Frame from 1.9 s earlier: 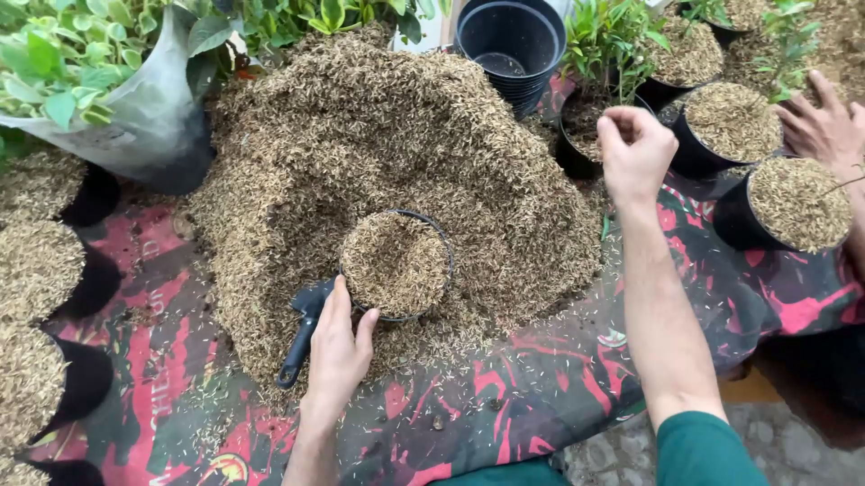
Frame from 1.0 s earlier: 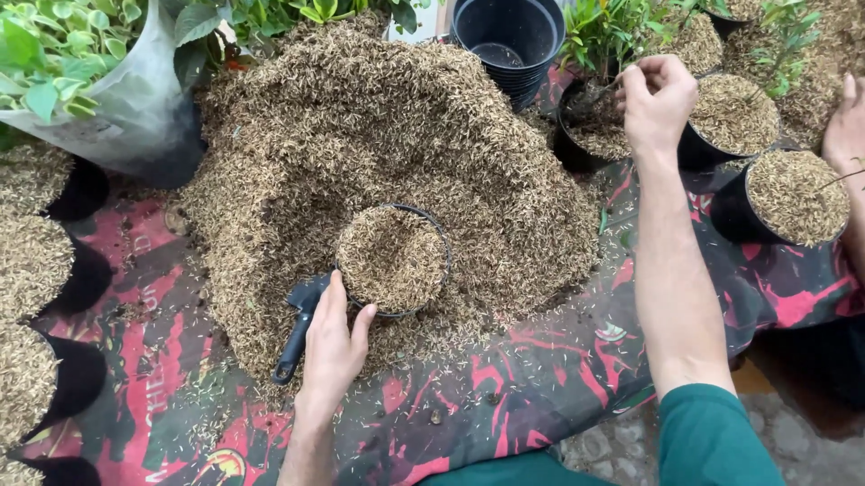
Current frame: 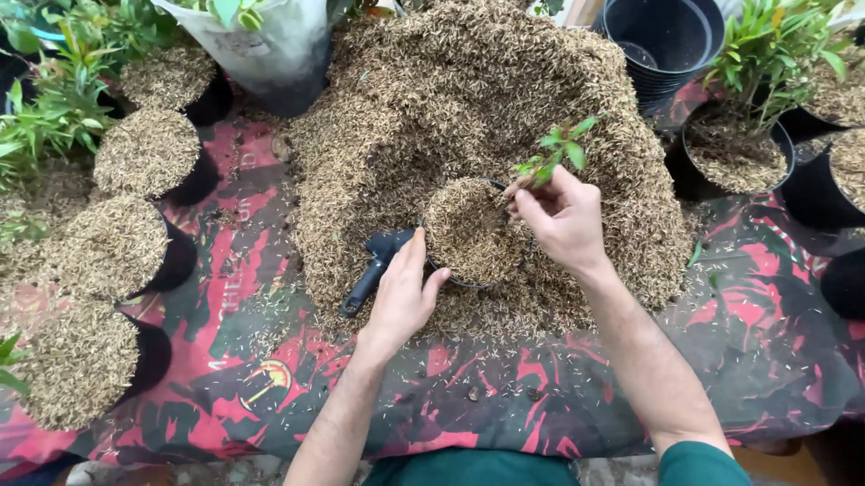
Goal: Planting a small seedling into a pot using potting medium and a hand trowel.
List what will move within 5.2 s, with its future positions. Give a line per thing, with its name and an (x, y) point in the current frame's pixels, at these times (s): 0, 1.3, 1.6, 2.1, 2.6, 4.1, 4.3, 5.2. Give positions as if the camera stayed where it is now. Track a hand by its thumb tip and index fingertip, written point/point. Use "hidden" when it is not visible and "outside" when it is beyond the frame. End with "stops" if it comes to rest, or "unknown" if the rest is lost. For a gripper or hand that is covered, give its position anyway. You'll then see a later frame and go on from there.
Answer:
small green seedling: (554, 153) (493, 205) (489, 203) (478, 204) (472, 199) (499, 194) (510, 219) (492, 178)
left hand: (448, 272)/(420, 228) (481, 210)/(478, 215) (483, 209)/(487, 207) (476, 213)/(484, 210) (467, 216)/(471, 187) (483, 251)/(474, 220) (486, 255)/(466, 213) (478, 237)/(467, 223)
right hand: (522, 194)/(518, 186) (525, 251)/(519, 227) (507, 258)/(507, 229) (495, 244)/(496, 221) (508, 201)/(476, 200) (487, 219)/(492, 225) (491, 234)/(476, 211) (483, 225)/(488, 218)

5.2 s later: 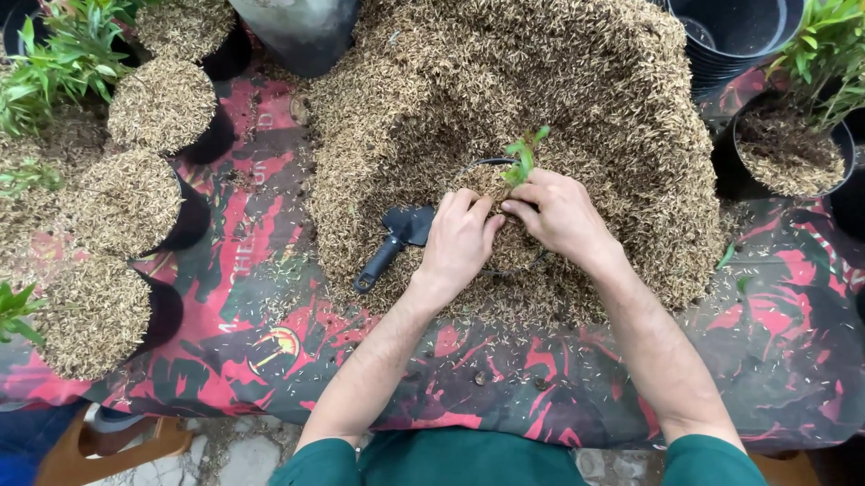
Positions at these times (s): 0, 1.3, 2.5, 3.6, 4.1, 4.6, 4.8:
small green seedling: (522, 159) (514, 161) (514, 183) (527, 184) stops
black hand trowel: (397, 238) (397, 238) (397, 238) (399, 235) (383, 229) (430, 220) (408, 215)
left hand: (501, 221)/(490, 205) (492, 215)/(492, 212) (492, 212)/(490, 211) (405, 252)/(380, 255) (384, 253)/(370, 253) (415, 250)/(400, 241) (390, 251)/(374, 249)
right hand: (508, 209)/(514, 202) (511, 207)/(509, 204) (520, 209)/(524, 213) (542, 211)/(541, 190) (549, 208)/(540, 190) stops

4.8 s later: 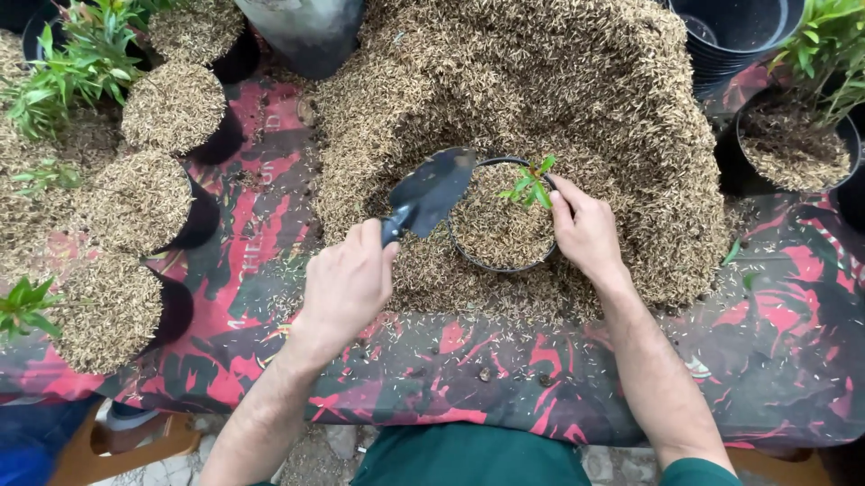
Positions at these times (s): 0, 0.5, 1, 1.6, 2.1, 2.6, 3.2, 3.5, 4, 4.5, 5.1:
black hand trowel: (411, 212) (400, 244) (408, 228) (432, 214) (377, 261) (408, 222) (414, 218) (406, 221) (419, 222) (377, 259) (418, 220)
left hand: (393, 248)/(378, 246) (398, 262)/(380, 275) (406, 250)/(391, 256) (417, 240)/(401, 215) (366, 286)/(349, 291) (407, 241)/(393, 251) (416, 237)/(404, 246) (402, 241)/(395, 247) (409, 248)/(393, 230) (365, 282)/(351, 283) (414, 241)/(405, 246)

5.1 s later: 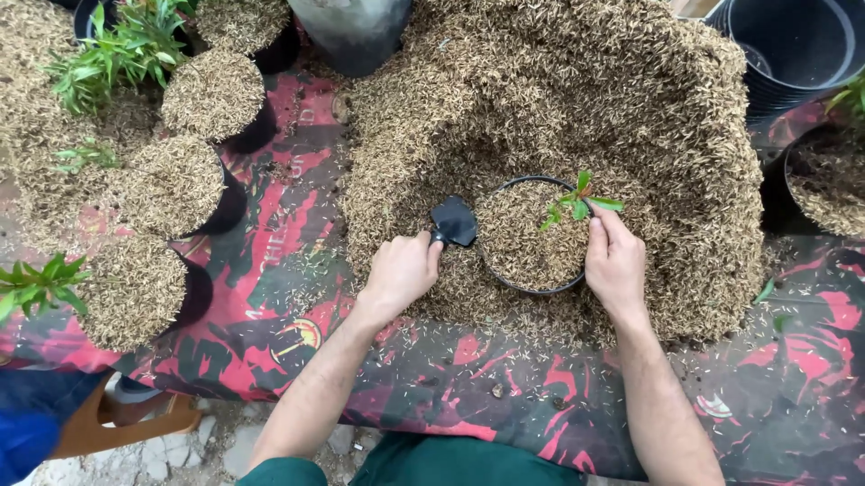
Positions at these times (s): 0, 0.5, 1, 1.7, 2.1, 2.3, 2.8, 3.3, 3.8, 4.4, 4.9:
black hand trowel: (446, 231) (441, 225) (430, 215) (446, 226) (437, 222) (444, 207) (437, 216) (435, 235) (444, 230) (467, 217) (398, 268)
left hand: (440, 251)/(429, 255) (424, 254)/(414, 238) (413, 248)/(399, 226) (439, 244)/(428, 248) (427, 246)/(419, 245) (431, 234)/(421, 218) (417, 252)/(402, 239) (430, 254)/(413, 263) (437, 251)/(428, 254) (452, 245)/(438, 217) (388, 289)/(365, 302)
right hand: (595, 227)/(580, 206) (592, 218)/(575, 202) (603, 229)/(592, 210) (593, 220)/(576, 199) (594, 219)/(579, 203) (592, 220)/(579, 204) (593, 248)/(588, 224) (592, 240)/(583, 214) (592, 240)/(583, 217) (588, 223)/(574, 200) (589, 223)/(577, 204)

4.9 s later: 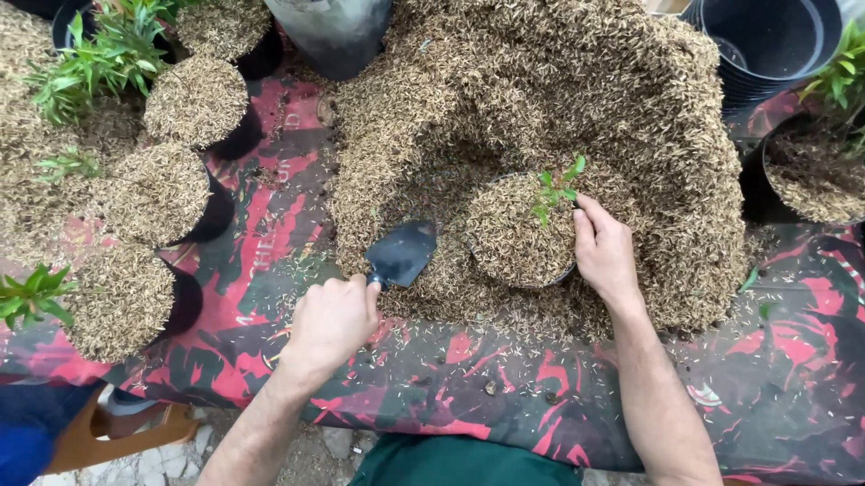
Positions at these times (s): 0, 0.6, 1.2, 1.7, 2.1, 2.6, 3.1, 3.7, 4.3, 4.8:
black hand trowel: (388, 267) (429, 220) (437, 223) (434, 218) (403, 251) (435, 214) (421, 225) (462, 211) (412, 241) (426, 227)
left hand: (378, 288)/(357, 302) (428, 237)/(413, 248) (421, 248)/(407, 232) (414, 254)/(398, 231) (396, 273)/(380, 283) (432, 232)/(422, 240) (415, 246)/(408, 245) (443, 241)/(428, 213) (402, 258)/(391, 266) (421, 242)/(411, 248)
right hand: (576, 217)/(563, 198) (579, 217)/(565, 200) (580, 217)/(565, 198) (592, 237)/(587, 216) (584, 250)/(586, 219) (577, 232)/(568, 197) (579, 231)/(569, 201) (587, 217)/(576, 194) (588, 239)/(583, 214) (584, 233)/(577, 204)

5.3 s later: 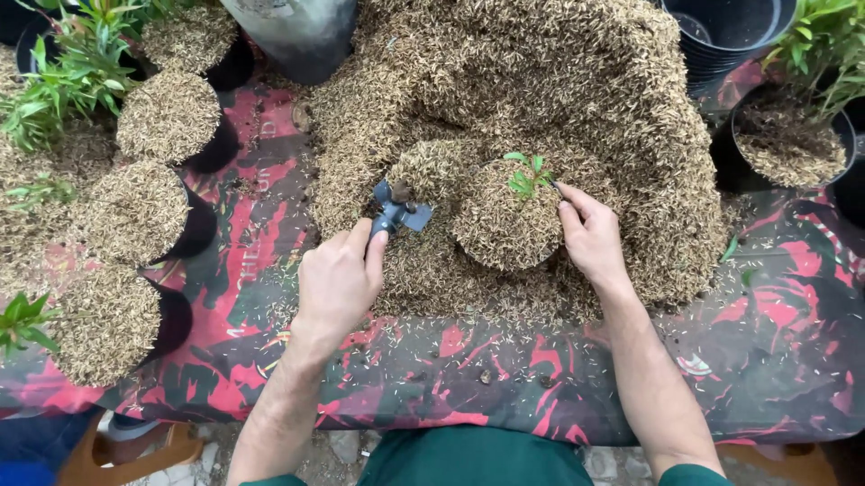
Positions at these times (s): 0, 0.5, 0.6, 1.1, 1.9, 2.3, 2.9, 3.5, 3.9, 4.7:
black hand trowel: (392, 216) (465, 186) (473, 170) (380, 250) (383, 216) (448, 190) (427, 237) (523, 259) (530, 253) (520, 248)
left hand: (382, 236)/(371, 229) (453, 209)/(437, 186) (456, 199)/(442, 171) (368, 268)/(353, 279) (369, 237)/(364, 235) (430, 214)/(415, 193) (426, 309)/(409, 271) (424, 274)/(423, 251) (492, 222)/(448, 162) (487, 225)/(454, 185)
right hand: (568, 205)/(557, 183) (565, 205)/(557, 185) (565, 205)/(560, 188) (571, 222)/(569, 199) (564, 210)/(557, 179) (562, 206)/(554, 175) (491, 306)/(487, 280) (549, 294)/(546, 261) (565, 268)/(536, 238) (572, 270)/(523, 231)

